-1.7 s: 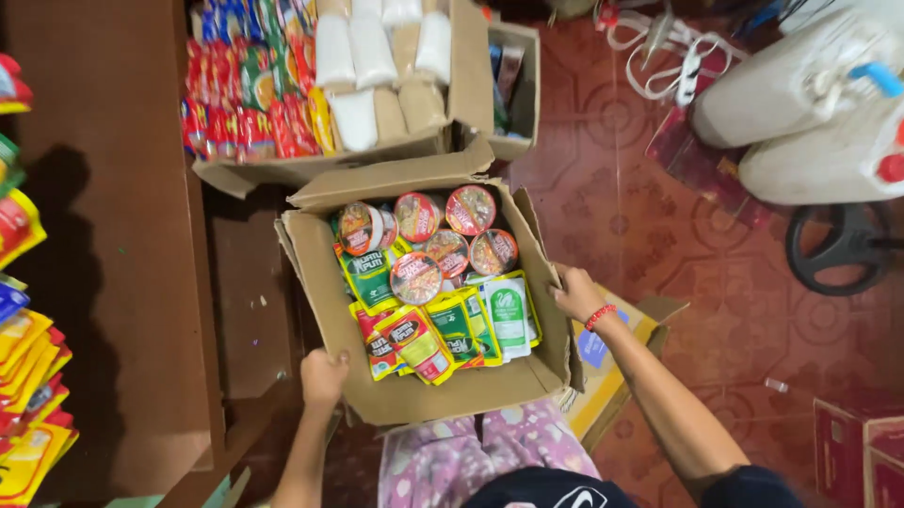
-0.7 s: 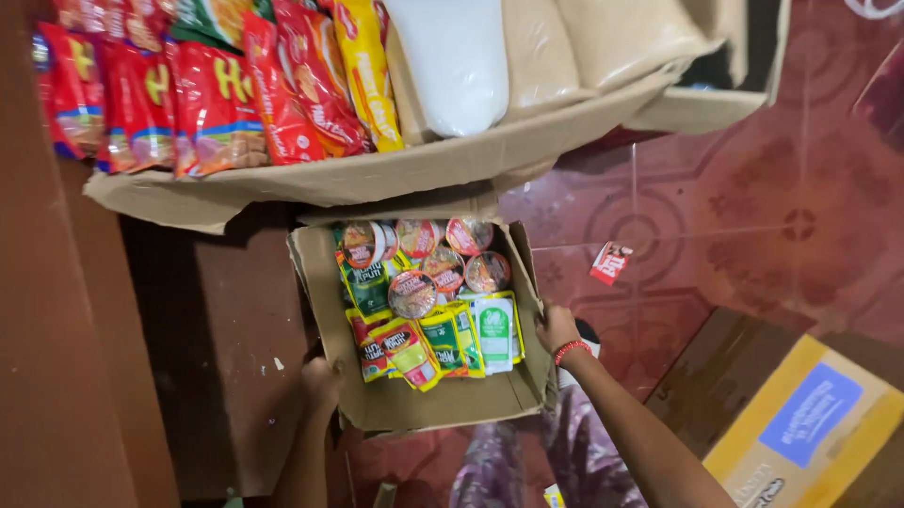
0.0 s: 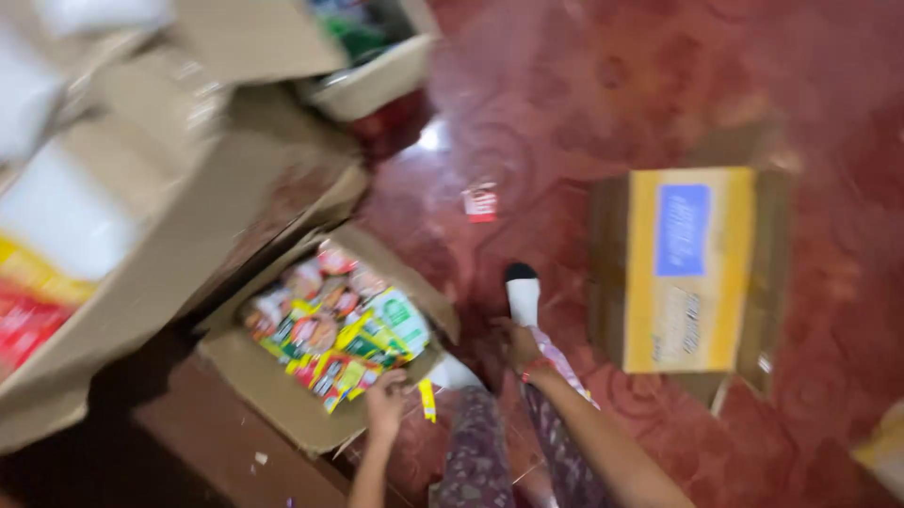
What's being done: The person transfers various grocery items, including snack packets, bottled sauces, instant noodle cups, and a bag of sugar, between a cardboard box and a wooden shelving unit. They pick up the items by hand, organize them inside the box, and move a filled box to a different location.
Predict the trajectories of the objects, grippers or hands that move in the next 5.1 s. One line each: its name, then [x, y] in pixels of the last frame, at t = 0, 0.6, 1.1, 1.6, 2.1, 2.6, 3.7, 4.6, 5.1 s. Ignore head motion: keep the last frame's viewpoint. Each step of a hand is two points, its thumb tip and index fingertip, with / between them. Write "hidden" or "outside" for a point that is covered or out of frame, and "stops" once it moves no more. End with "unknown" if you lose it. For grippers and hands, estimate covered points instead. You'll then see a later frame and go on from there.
yellow-sided cardboard box: [688, 271] [824, 400] [868, 449] [721, 433] [632, 411] [423, 126] outside outside outside
left hand: [398, 388]/[402, 373] [587, 361]/[601, 360] [691, 402]/[679, 371] [573, 382]/[578, 360] [491, 380]/[498, 350] [388, 259]/[387, 219] [393, 114]/[387, 8] [484, 122]/[494, 94] outside
right hand: [499, 338]/[491, 321] [722, 451]/[771, 467] [667, 456]/[682, 441] [677, 482]/[736, 498] [727, 421]/[776, 400] [858, 95]/outside outside outside outside

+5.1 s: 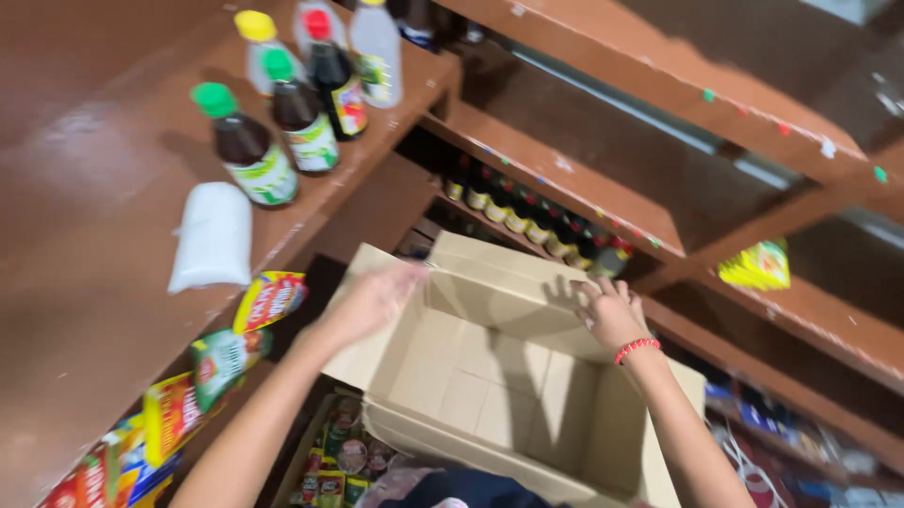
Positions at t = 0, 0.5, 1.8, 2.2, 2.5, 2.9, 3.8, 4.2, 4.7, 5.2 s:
white bag of sugar: [213, 237] [213, 237] [273, 332] [325, 466] outside outside outside outside [309, 504] [309, 504]
left hand: [404, 291]/[423, 273] [274, 235]/[282, 220] [278, 321]/[225, 287] [310, 451]/[315, 428] outside/[330, 500] outside outside outside outside outside
right hand: [579, 313]/[578, 289] [333, 229]/[315, 214] [388, 311]/[374, 299] [383, 423]/[367, 402] [402, 494]/[382, 466] outside outside outside/[368, 505] outside outside

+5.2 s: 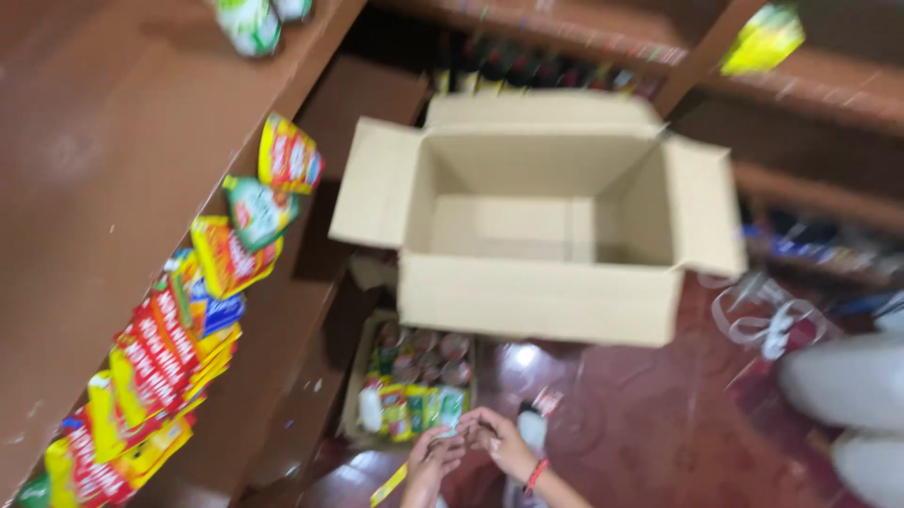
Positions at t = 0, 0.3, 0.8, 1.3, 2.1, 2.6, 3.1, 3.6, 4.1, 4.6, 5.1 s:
yellow-sided cardboard box: [537, 212] [537, 212] [547, 231] [537, 229] [528, 203] stops
green-capped brown sauce bottle: [247, 21] [247, 21] [247, 21] [247, 21] [247, 21] outside [431, 56] [451, 171] [451, 163] [452, 153] [452, 153]
green-capped brown sauce bottle: [292, 7] [292, 7] [292, 7] [292, 7] [292, 7] [292, 7] outside outside [433, 137] [441, 211] [447, 175]
left hand: [445, 443]/[448, 430] [493, 377]/[496, 361] [469, 256]/[468, 237] [422, 219]/[412, 180] [396, 140]/[376, 95] [298, 15]/outside outside outside [437, 118]/[415, 100] [446, 207]/[440, 191] [436, 131]/[438, 118]
right hand: [474, 432]/[462, 422] [557, 382]/[546, 373] [666, 237]/[674, 205] [656, 232]/[674, 179] [626, 176]/[641, 126] [405, 38]/outside [432, 65]/[435, 53] [447, 183]/[455, 172] [467, 191]/[466, 180] [502, 218]/[493, 213] [495, 204]/[487, 201]

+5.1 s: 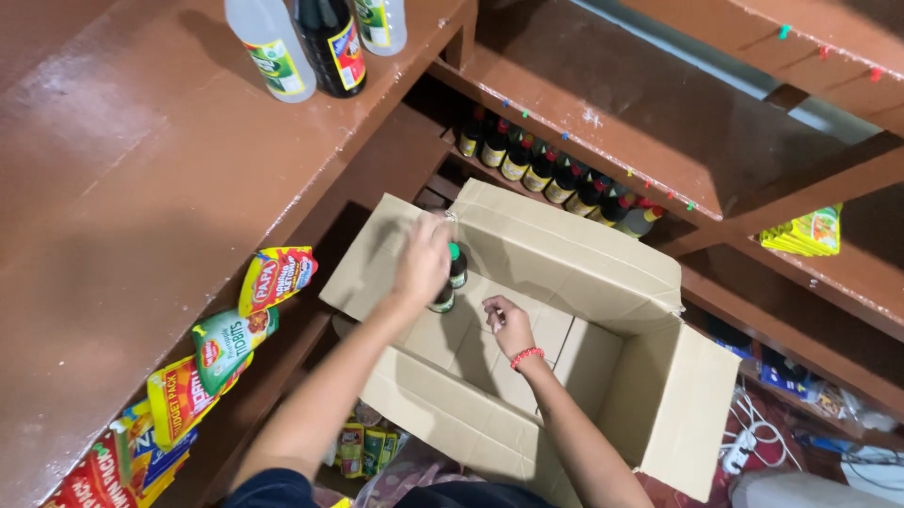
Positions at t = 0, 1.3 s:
red-capped dark sauce bottle: [332, 42] [500, 203]
yellow-capped clear vinegar bottle: [271, 47] [442, 213]
left hand: [443, 247]/[449, 236] [505, 184]/[470, 162]
right hand: [491, 311]/[484, 304] [528, 311]/[541, 289]

